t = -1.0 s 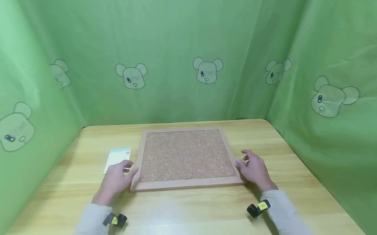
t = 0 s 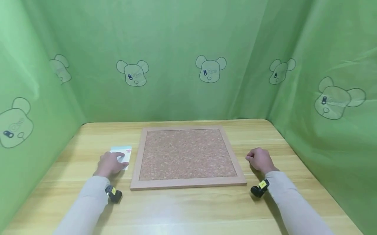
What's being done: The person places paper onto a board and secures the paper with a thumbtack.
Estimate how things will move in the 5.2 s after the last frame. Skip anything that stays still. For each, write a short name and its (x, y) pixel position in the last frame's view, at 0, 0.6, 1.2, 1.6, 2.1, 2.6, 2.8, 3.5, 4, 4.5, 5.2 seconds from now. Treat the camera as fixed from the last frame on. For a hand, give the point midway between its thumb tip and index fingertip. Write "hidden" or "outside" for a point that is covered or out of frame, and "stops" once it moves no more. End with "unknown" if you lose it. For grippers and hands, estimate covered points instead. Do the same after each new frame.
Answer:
white note paper with blue top strip: (119, 158) (120, 160) (119, 163) (119, 163) (116, 160) (118, 157) (118, 156) (120, 152) (118, 150) (122, 150) (124, 147)
left hand: (136, 159) (130, 159) (128, 161) (126, 162) (125, 159) (120, 156) (121, 155) (122, 151) (122, 150) (125, 149) (128, 147)
right hand: (255, 157) (255, 157) (262, 152) (259, 156) (261, 155) (260, 153) (260, 152) (261, 152) (261, 152) (258, 152) (252, 151)

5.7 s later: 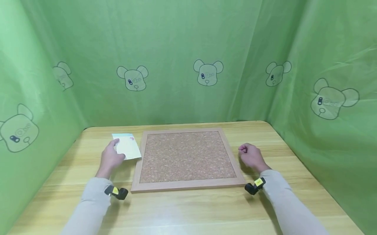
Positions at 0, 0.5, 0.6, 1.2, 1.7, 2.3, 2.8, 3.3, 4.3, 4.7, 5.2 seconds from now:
white note paper with blue top strip: (126, 147) (135, 147) (139, 148) (151, 150) (159, 151) (172, 151) (182, 152) (190, 155) (190, 158) stops
small metal thumbtack: (241, 151) (237, 151) (236, 151) (233, 151) (227, 151) (220, 150) (214, 149) (203, 146) (188, 144) hidden hidden
left hand: (130, 147) (139, 147) (142, 148) (154, 150) (161, 150) (175, 150) (184, 152) (193, 153) (192, 159) stops
right hand: (248, 150) (245, 150) (245, 150) (241, 150) (235, 150) (228, 149) (222, 148) (211, 147) (198, 146) stops

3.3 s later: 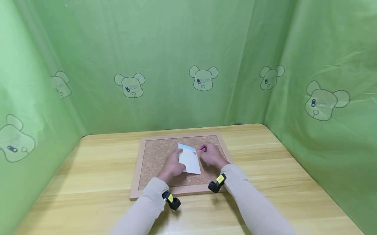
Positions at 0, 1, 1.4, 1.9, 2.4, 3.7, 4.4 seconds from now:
small metal thumbtack: (201, 150) (186, 149) hidden hidden hidden (186, 151) (186, 151)
left hand: (191, 158) (191, 163) (192, 165) stops
right hand: (209, 151) (196, 150) (197, 151) (198, 151) (197, 152) (202, 152) (205, 160)

